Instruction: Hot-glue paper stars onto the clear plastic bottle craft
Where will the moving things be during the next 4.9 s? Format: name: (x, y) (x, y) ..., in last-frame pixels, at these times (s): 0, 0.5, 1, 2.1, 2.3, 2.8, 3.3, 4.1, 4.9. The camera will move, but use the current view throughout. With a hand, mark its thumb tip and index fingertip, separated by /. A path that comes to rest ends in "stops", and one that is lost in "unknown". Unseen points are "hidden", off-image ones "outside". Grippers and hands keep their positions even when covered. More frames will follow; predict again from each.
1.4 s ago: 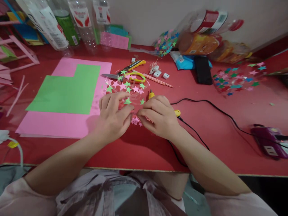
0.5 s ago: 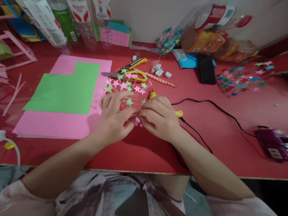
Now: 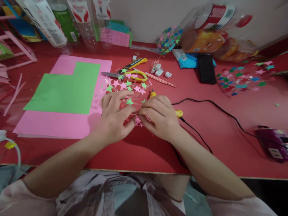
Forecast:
left hand: (132, 113)/(134, 115) (132, 113)/(133, 115) (132, 112)/(133, 114) (134, 109)/(133, 112) (135, 109)/(134, 111) (134, 110)/(134, 110) (131, 114)/(136, 111) (127, 109)/(128, 107) (91, 78)/(94, 87)
right hand: (139, 113)/(138, 115) (139, 113)/(138, 115) (140, 112)/(137, 114) (144, 111)/(139, 111) (144, 111)/(139, 111) (143, 111)/(138, 109) (139, 111)/(138, 114) (148, 111)/(140, 107) (153, 97)/(147, 93)

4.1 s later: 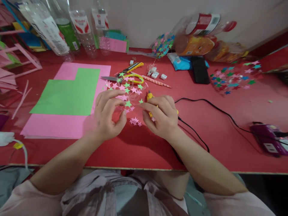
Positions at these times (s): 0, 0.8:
left hand: (125, 109)/(126, 106) (92, 82)/(95, 90)
right hand: (144, 110)/(137, 106) (148, 97)/(142, 93)

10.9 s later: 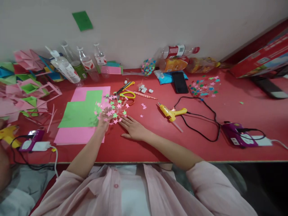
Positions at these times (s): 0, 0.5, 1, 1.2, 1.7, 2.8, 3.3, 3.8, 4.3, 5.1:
clear plastic bottle craft with pink and green stars: hidden (121, 114) (123, 116) (123, 116) (122, 115) (123, 116) (123, 116) (123, 112) (122, 108) (102, 89)
small white light module: (126, 82) (126, 82) (126, 82) (126, 82) (126, 82) (126, 80) (127, 70) (145, 101) (155, 100) (118, 109)
right hand: (121, 135)/(118, 121) (133, 119)/(130, 117) (133, 109)/(131, 110) (134, 110)/(132, 112) (133, 110)/(132, 111) (126, 81)/(127, 80) (128, 68)/(128, 67) (146, 103)/(148, 101) (153, 101)/(155, 98) (119, 110)/(120, 106)

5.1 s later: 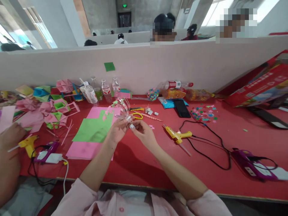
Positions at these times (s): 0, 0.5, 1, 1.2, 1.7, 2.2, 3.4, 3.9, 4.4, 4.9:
clear plastic bottle craft with pink and green stars: (120, 110) (121, 114) (124, 116) (126, 115) (128, 115) (129, 115) (131, 113) (131, 114) (127, 113) (133, 114)
yellow hot glue gun: (175, 135) (175, 135) (175, 135) (175, 135) (175, 135) (175, 135) (175, 135) (175, 135) (173, 133) (163, 137)
small white light module: (132, 127) (131, 124) (134, 124) (135, 124) (137, 124) (138, 124) (139, 124) (138, 125) (135, 126) (140, 129)
left hand: (128, 120)/(129, 114) (130, 124)/(130, 120) (132, 125)/(132, 120) (132, 124)/(132, 119) (134, 124)/(134, 121) (133, 122)/(136, 122) (138, 123)/(136, 120) (136, 124)/(135, 121) (131, 124)/(133, 122) (135, 126)/(139, 123)
right hand: (132, 128)/(132, 125) (134, 126)/(135, 125) (135, 127)/(134, 128) (135, 126)/(136, 127) (139, 127)/(138, 126) (140, 127)/(139, 125) (137, 127)/(138, 127) (137, 128)/(137, 128) (174, 133)/(169, 133) (170, 139)/(164, 133)

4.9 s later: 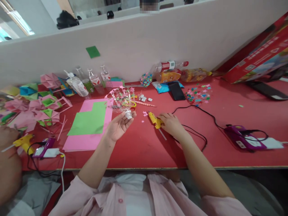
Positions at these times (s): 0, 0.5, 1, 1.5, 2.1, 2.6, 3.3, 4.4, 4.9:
clear plastic bottle craft with pink and green stars: (121, 100) (121, 100) (106, 72) (119, 82) (120, 84) (119, 83) (104, 77) (105, 74) (105, 74)
yellow hot glue gun: (156, 121) (154, 117) (162, 94) (139, 94) (141, 91) (143, 89) stops
small white light module: (129, 115) (128, 115) (118, 95) (132, 93) (132, 95) (132, 94) (120, 93) stops
left hand: (124, 112)/(129, 109) (124, 113)/(129, 109) (111, 91)/(117, 87) (130, 92)/(129, 92) (130, 93)/(128, 94) (129, 94)/(129, 92) (114, 90)/(118, 83) stops
right hand: (164, 122)/(158, 118) (149, 122)/(151, 118) (149, 103)/(146, 103) (134, 99)/(136, 94) (134, 98)/(138, 97) (134, 94)/(138, 96) (143, 99)/(137, 103) (138, 97)/(143, 101) (138, 98)/(134, 96)

